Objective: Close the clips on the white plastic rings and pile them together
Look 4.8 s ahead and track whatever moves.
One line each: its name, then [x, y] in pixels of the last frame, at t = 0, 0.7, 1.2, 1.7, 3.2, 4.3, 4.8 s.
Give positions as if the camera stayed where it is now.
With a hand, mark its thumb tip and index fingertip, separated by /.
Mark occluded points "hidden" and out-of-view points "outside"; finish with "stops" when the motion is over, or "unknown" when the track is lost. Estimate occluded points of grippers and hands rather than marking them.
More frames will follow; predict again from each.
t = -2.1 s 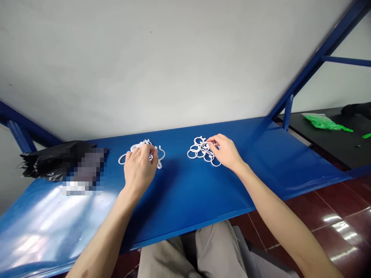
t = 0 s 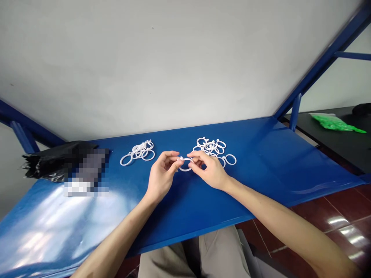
white plastic clip ring: [185, 164] [186, 171] [223, 148] hidden hidden hidden hidden
white plastic clip ring: hidden [166, 163] [168, 162] [172, 159] [223, 144] hidden hidden
white plastic clip ring: hidden hidden [169, 168] [169, 168] [171, 163] [187, 170] [207, 150]
left hand: [183, 159]/[178, 154] [184, 164]/[184, 160] [166, 160]/[168, 157] [168, 155]/[165, 161] [169, 163]/[174, 160] [183, 167]/[184, 171] [175, 157]/[175, 152]
right hand: [190, 164]/[189, 160] [189, 170]/[184, 171] [223, 145]/[219, 147] [211, 145]/[209, 146] [222, 140]/[218, 138] [189, 167]/[185, 168] [204, 146]/[199, 145]

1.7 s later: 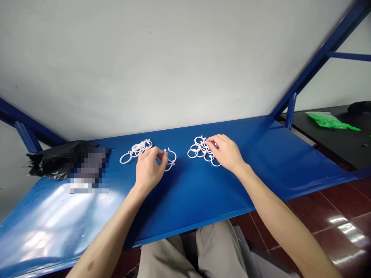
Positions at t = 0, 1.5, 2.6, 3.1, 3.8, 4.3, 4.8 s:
white plastic clip ring: [170, 157] [220, 142] hidden hidden hidden hidden hidden
white plastic clip ring: [168, 166] [169, 161] [185, 167] [203, 148] hidden hidden hidden
white plastic clip ring: hidden hidden hidden hidden [151, 151] [183, 158] [185, 160]
left hand: [166, 153]/[163, 159] [168, 161]/[172, 158] [181, 164]/[182, 168] [173, 155]/[173, 151] [155, 149]/[154, 147] [186, 167]/[184, 167] [181, 161]/[184, 157]
right hand: [208, 143]/[206, 144] [219, 139]/[216, 137] [187, 165]/[183, 166] [201, 144]/[197, 143] [210, 138]/[207, 136] [187, 159]/[187, 162] [189, 159]/[185, 159]

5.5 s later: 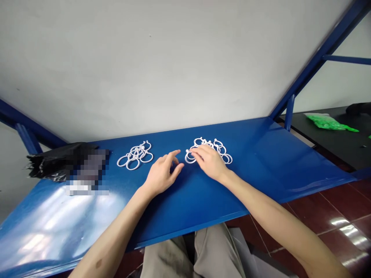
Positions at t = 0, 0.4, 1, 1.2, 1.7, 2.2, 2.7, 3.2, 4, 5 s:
white plastic clip ring: [191, 157] [210, 146] hidden hidden hidden hidden hidden hidden hidden hidden
white plastic clip ring: [147, 157] [149, 157] [173, 155] [181, 157] [184, 162] [185, 166] [186, 166] [209, 152] hidden hidden
white plastic clip ring: hidden hidden hidden hidden hidden hidden hidden hidden [156, 146] [175, 168]
left hand: [181, 163]/[181, 152] [152, 158]/[149, 158] [176, 161]/[175, 163] [185, 168]/[186, 169] [180, 162]/[182, 157] [182, 165]/[184, 164] [184, 166]/[185, 163] [151, 155]/[149, 155] [151, 146]/[151, 149] [154, 156]/[154, 149]
right hand: [193, 153]/[189, 152] [208, 143]/[206, 144] [195, 153]/[194, 155] [186, 161]/[185, 161] [189, 161]/[186, 161] [188, 164]/[184, 166] [187, 163]/[185, 164] [206, 152]/[203, 155] [200, 151]/[198, 152] [188, 166]/[186, 165]

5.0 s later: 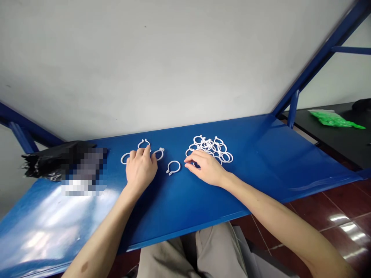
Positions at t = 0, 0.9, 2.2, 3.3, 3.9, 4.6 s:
white plastic clip ring: [173, 167] [182, 163] [210, 149] hidden hidden hidden
white plastic clip ring: [158, 154] [158, 154] [160, 153] [183, 159] [184, 161] [219, 144]
left hand: [152, 154]/[153, 147] [177, 157]/[180, 154] [163, 156]/[163, 159] [178, 159]/[176, 152] [181, 162]/[184, 159] [150, 154]/[151, 150]
right hand: [187, 164]/[185, 164] [186, 162]/[185, 159] [206, 150]/[206, 152] [187, 161]/[184, 155] [188, 159]/[181, 159] [218, 142]/[213, 145]

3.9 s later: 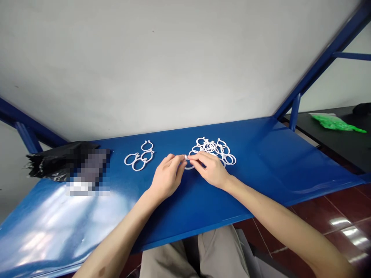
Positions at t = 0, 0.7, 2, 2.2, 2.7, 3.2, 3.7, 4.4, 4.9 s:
white plastic clip ring: [188, 163] [222, 146] hidden hidden hidden hidden hidden hidden hidden
white plastic clip ring: [139, 164] hidden [182, 162] [192, 164] [189, 170] [185, 166] [186, 170] [222, 142] hidden
white plastic clip ring: [147, 156] [152, 153] [180, 160] [177, 164] [172, 164] [168, 165] [164, 166] [170, 168] [181, 163]
left hand: [185, 163]/[187, 161] [153, 155]/[154, 151] [176, 155]/[175, 154] [172, 155]/[172, 155] [187, 162]/[188, 164] [183, 160]/[182, 161] [186, 166]/[186, 168] [169, 162]/[170, 163] [178, 161]/[176, 160]
right hand: [192, 160]/[185, 161] [221, 144]/[216, 147] [189, 162]/[190, 163] [191, 161]/[192, 160] [192, 165]/[189, 166] [189, 164]/[187, 164] [189, 170]/[186, 173] [218, 136]/[217, 137] [195, 156]/[194, 154]

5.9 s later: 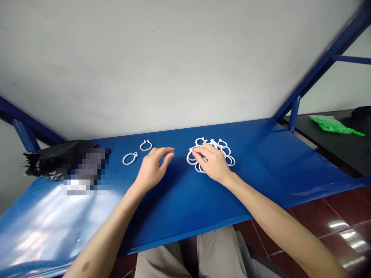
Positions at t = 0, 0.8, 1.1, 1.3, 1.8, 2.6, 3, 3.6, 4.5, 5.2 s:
white plastic clip ring: [146, 146] [163, 152] [183, 158] [187, 163] [185, 171] [217, 141] hidden hidden hidden hidden
white plastic clip ring: [129, 158] [129, 158] [129, 158] [129, 158] [129, 158] [132, 156] [147, 158] [183, 161] [210, 147] hidden
left hand: [171, 155]/[173, 152] [164, 156]/[164, 158] [185, 168]/[186, 168] [183, 165]/[182, 160] [180, 168]/[184, 169] [133, 154]/[135, 143] [142, 155]/[142, 156] [179, 163]/[178, 160] [176, 159]/[174, 146] [170, 159]/[168, 151]
right hand: [194, 153]/[190, 152] [205, 142]/[203, 141] [189, 159]/[187, 159] [191, 160]/[188, 161] [187, 168]/[185, 172] [219, 138]/[215, 137] [207, 149]/[206, 151] [189, 163]/[185, 160] [207, 146]/[203, 143] [211, 143]/[209, 143]

